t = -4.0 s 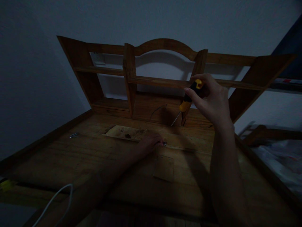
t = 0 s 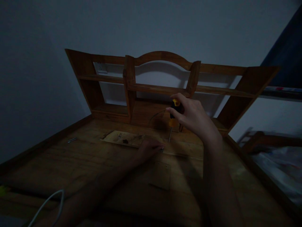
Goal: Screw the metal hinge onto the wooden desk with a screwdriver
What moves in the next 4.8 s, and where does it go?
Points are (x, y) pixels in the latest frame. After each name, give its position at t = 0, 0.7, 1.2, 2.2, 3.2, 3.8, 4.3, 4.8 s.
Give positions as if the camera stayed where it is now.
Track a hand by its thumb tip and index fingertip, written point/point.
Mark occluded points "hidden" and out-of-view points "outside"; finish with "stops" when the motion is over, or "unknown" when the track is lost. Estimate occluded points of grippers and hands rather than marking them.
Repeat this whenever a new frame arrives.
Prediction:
yellow and black screwdriver: (173, 119) (171, 121) (169, 122) (167, 122) (167, 124) stops
right hand: (170, 109)/(169, 100) (169, 112)/(169, 106) (166, 113)/(167, 106) (163, 115)/(164, 107) (167, 112)/(164, 106) (164, 114)/(169, 114) (162, 113)/(166, 112) (163, 112)/(164, 112)

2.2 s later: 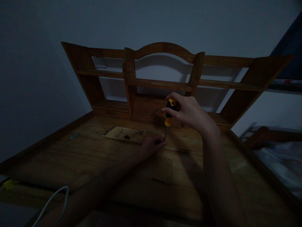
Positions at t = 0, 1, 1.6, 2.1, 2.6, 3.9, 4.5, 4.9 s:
right hand: (165, 110)/(166, 102) (169, 107)/(166, 101) (165, 109)/(170, 109) (164, 108)/(167, 107) (165, 107)/(166, 107) (166, 107)/(169, 109) stops

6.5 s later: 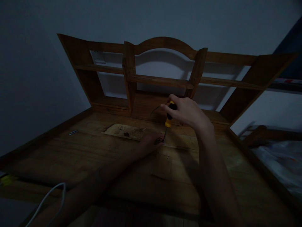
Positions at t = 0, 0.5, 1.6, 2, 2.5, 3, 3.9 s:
left hand: (162, 143)/(165, 138) (163, 144)/(165, 138) (160, 145)/(166, 135) (161, 145)/(166, 136) (162, 144)/(166, 137) (158, 143)/(165, 127) (148, 146)/(158, 128)

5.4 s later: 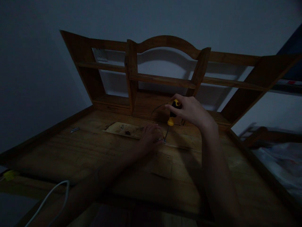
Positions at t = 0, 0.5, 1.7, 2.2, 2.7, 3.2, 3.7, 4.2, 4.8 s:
left hand: (163, 141)/(164, 137) (163, 142)/(164, 141) (163, 142)/(165, 142) stops

